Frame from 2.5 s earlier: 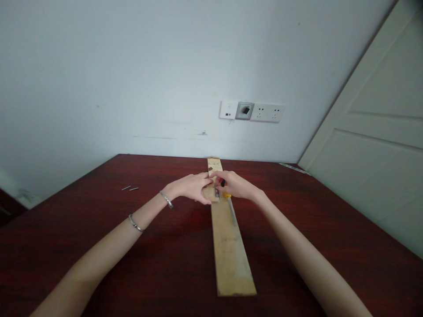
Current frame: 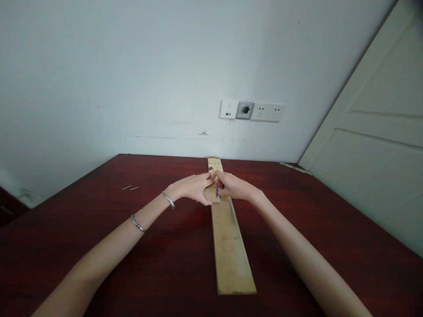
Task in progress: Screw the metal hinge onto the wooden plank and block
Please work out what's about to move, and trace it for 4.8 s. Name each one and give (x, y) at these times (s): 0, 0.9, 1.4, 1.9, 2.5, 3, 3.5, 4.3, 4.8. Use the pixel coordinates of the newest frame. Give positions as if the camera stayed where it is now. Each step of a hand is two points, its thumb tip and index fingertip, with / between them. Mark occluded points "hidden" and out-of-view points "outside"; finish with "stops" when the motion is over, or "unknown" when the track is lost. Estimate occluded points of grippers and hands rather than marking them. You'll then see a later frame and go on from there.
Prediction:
right hand: (221, 189)/(214, 183) (220, 190)/(214, 183) (220, 190)/(214, 184) (219, 189)/(213, 181) (219, 188)/(212, 181) (219, 187)/(212, 178) (219, 186)/(211, 177) (218, 183)/(211, 174) (225, 176)/(222, 166)

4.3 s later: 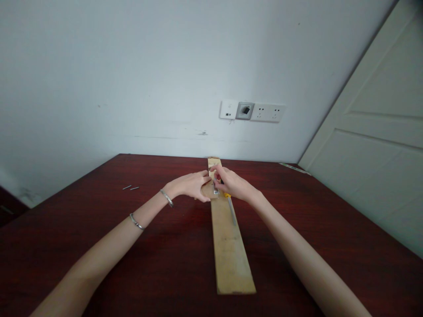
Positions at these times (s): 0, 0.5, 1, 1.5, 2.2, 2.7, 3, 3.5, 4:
silver screw: (215, 185) hidden hidden hidden (220, 179) (203, 168) (155, 163) (133, 179) (134, 180)
left hand: (208, 200)/(215, 183) (212, 204)/(216, 186) (213, 205)/(214, 189) (211, 209)/(213, 187) (217, 182)/(219, 183) (202, 171)/(202, 173) (155, 166)/(154, 170) (129, 179)/(128, 182) (128, 180)/(132, 182)
right hand: (218, 183)/(211, 174) (225, 176)/(222, 166) (224, 177)/(222, 163) (223, 177)/(222, 161) (219, 179)/(217, 159) (225, 176)/(220, 160) (226, 178)/(222, 167) (228, 178)/(225, 167) (229, 179)/(227, 167)

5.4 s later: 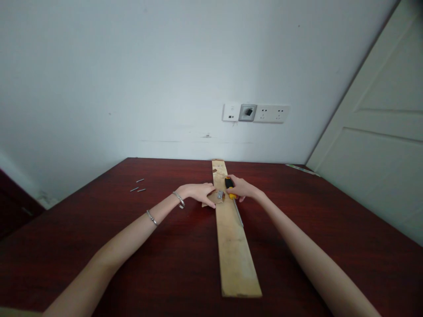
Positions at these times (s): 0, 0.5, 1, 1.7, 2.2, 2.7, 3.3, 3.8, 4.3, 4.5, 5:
yellow and black screwdriver: (233, 196) (243, 163) (233, 161) (231, 164) (230, 165) (227, 167) (227, 168) (229, 170) (229, 169) (229, 170) (228, 173)
small wooden block: (213, 196) (210, 186) (213, 190) (214, 191) (214, 193) (215, 194) (214, 195) stops
metal hinge: (220, 195) (219, 187) (222, 191) (223, 194) (224, 196) (225, 199) (226, 202) stops
left hand: (216, 209)/(217, 194) (213, 199)/(214, 182) (215, 202)/(217, 185) (216, 204)/(220, 185) (215, 205)/(220, 186) (215, 206)/(220, 188) (215, 207)/(218, 191) (216, 207)/(218, 191) (216, 207)/(218, 190) (215, 207)/(217, 191) (216, 209)/(216, 193)
right hand: (227, 191)/(227, 177) (240, 158)/(248, 139) (233, 159)/(243, 136) (231, 161)/(238, 139) (230, 161)/(235, 139) (225, 167)/(234, 139) (225, 168)/(237, 133) (225, 169)/(230, 138) (232, 166)/(231, 137) (230, 165)/(230, 139) (227, 164)/(227, 143)

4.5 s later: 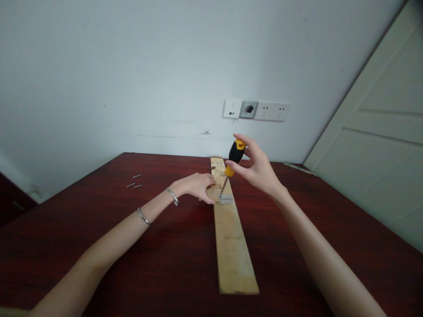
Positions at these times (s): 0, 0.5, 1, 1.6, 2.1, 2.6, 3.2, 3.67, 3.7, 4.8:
yellow and black screwdriver: (231, 168) (230, 171) (228, 169) (221, 158) (222, 160) (221, 160) (224, 160) (225, 162) (225, 163) (241, 159)
metal hinge: (225, 200) (225, 202) (224, 201) (222, 195) (220, 195) (220, 194) (221, 195) (223, 198) (223, 198) (220, 193)
right hand: (231, 163)/(232, 136) (228, 162)/(228, 140) (227, 160)/(228, 142) (220, 156)/(218, 136) (218, 157)/(220, 139) (221, 158)/(220, 137) (224, 158)/(222, 135) (222, 157)/(221, 137) (221, 157)/(222, 137) (240, 149)/(246, 131)

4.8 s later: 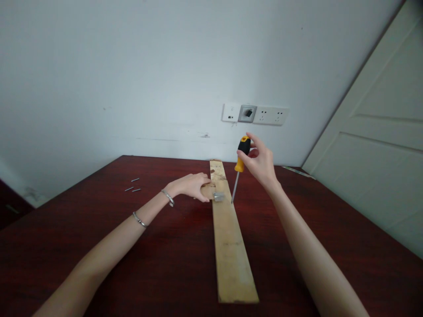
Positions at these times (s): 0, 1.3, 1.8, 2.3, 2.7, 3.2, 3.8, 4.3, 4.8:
yellow and black screwdriver: (240, 165) (227, 194) stops
metal hinge: (219, 197) (220, 198) (220, 199) (221, 194) (221, 192) stops
right hand: (239, 153)/(245, 135) (221, 187)/(224, 178) (223, 179)/(227, 173) (223, 185)/(219, 180) (224, 189)/(218, 182) (223, 188)/(219, 181) (222, 188)/(217, 181) stops

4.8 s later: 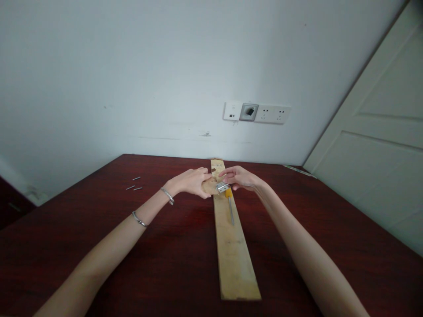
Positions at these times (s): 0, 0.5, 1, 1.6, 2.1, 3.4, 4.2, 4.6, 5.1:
small wooden block: (210, 187) (209, 187) (210, 191) (204, 185) (142, 198) (120, 211) stops
metal hinge: (222, 188) (222, 188) (224, 180) (227, 180) (216, 178) (224, 183) (221, 185) stops
left hand: (209, 198)/(211, 183) (208, 198)/(211, 183) (210, 202)/(213, 187) (205, 196)/(206, 181) (146, 208)/(150, 191) (220, 192)/(224, 184) (220, 189)/(220, 188) (220, 191)/(213, 182) (219, 193)/(219, 187)
right hand: (223, 184)/(219, 178) (223, 184)/(219, 178) (224, 179)/(221, 175) (226, 175)/(222, 171) (218, 174)/(212, 168) (225, 178)/(220, 172) (222, 180)/(218, 172) stops

